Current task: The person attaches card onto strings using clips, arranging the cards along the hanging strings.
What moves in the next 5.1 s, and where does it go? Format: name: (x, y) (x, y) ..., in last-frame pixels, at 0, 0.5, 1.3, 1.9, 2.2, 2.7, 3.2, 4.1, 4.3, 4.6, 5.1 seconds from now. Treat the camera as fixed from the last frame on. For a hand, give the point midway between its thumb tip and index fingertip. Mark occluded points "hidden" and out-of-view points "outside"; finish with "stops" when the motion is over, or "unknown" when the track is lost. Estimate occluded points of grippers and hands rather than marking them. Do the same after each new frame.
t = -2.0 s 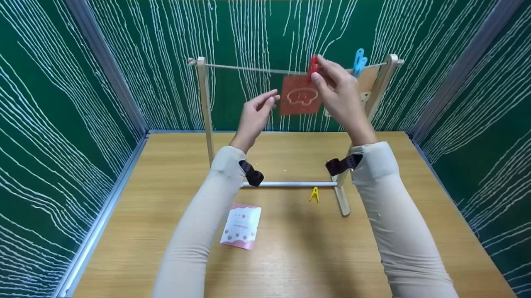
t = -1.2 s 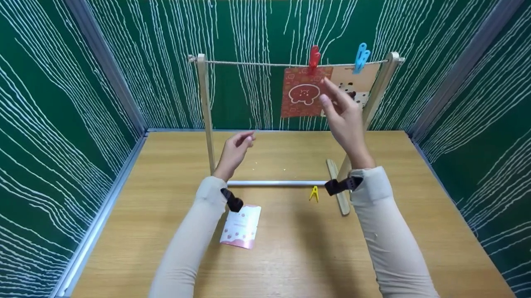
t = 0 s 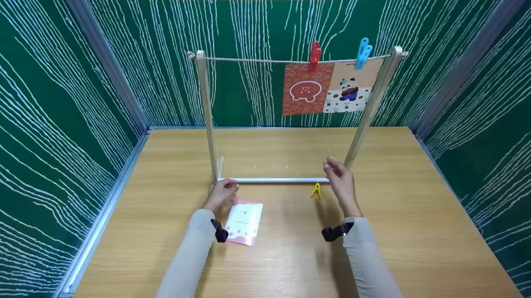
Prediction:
left hand: (248, 184) (245, 195) (249, 202) (250, 203) (249, 204) (249, 204) (249, 204) (250, 201) (251, 201) (252, 200) (249, 191)
right hand: (337, 160) (332, 181) (326, 195) (326, 194) (326, 194) (326, 194) (329, 194) (330, 192) (330, 191) (332, 189) (329, 184)

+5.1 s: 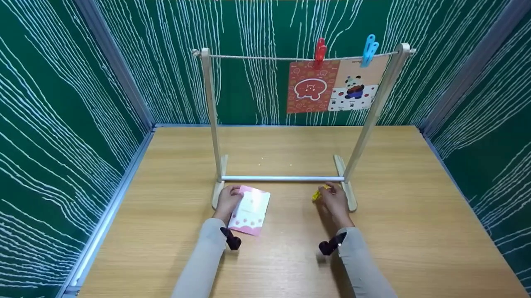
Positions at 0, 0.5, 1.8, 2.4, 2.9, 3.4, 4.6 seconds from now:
pink and white card: (250, 210) (251, 189) (257, 135) (261, 118) (261, 104) (261, 94) (259, 87)
yellow clip: (318, 194) (311, 180) (294, 131) (288, 108) (286, 84) (287, 62) (273, 53)
left hand: (253, 189) (249, 171) (253, 117) (255, 99) (255, 85) (254, 73) (252, 66)
right hand: (333, 183) (324, 171) (308, 124) (303, 99) (302, 76) (305, 55) (289, 43)

